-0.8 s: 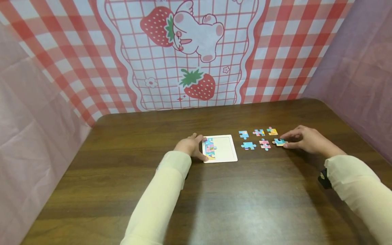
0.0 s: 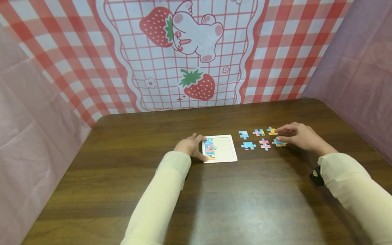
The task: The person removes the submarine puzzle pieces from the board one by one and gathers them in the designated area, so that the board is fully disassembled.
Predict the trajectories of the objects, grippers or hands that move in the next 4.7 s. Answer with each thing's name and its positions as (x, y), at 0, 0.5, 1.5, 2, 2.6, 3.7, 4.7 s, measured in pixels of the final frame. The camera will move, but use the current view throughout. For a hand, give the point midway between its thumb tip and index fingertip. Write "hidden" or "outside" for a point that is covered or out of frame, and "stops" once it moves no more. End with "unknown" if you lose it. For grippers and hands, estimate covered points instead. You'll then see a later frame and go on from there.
blue and purple corner puzzle piece: (209, 142) (209, 142) (209, 142) (208, 142) (209, 142) (210, 141) (238, 142)
right hand: (277, 136) (256, 132) (218, 143) (215, 144) (216, 144) (217, 141) (243, 143)

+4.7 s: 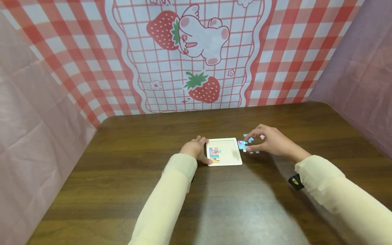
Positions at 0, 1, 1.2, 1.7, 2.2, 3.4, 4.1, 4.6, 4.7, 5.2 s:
blue and purple corner puzzle piece: (243, 145) (258, 162) stops
pink and light blue puzzle piece: (214, 150) (214, 150) (214, 150) (214, 150) (214, 150) (214, 150) (216, 149) (219, 148) (220, 148) (234, 146)
right hand: (248, 146) (263, 161) (261, 155) (241, 144) (227, 147) (220, 152) (223, 149) (225, 148) (227, 147) (239, 145)

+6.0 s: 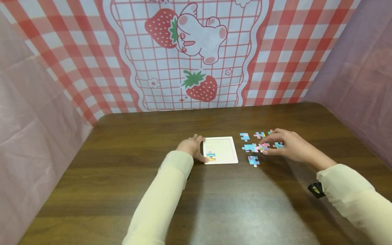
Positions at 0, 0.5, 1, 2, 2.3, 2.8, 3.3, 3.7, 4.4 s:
pink and light blue puzzle piece: (257, 148) (269, 156) (271, 160) stops
right hand: (264, 149) (275, 158) (275, 161) (246, 141) (235, 142) (220, 149) (217, 158) (216, 158) (223, 155)

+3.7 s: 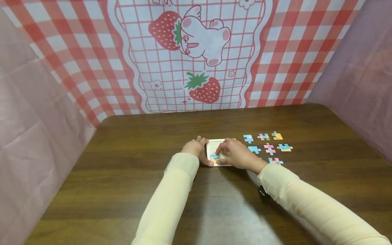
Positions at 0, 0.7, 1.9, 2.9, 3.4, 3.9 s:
blue and orange corner puzzle piece: (215, 159) (221, 156) (236, 152) (274, 152) (289, 158) (290, 161)
right hand: (220, 159) (226, 157) (242, 152) (280, 153) (295, 158) (295, 161)

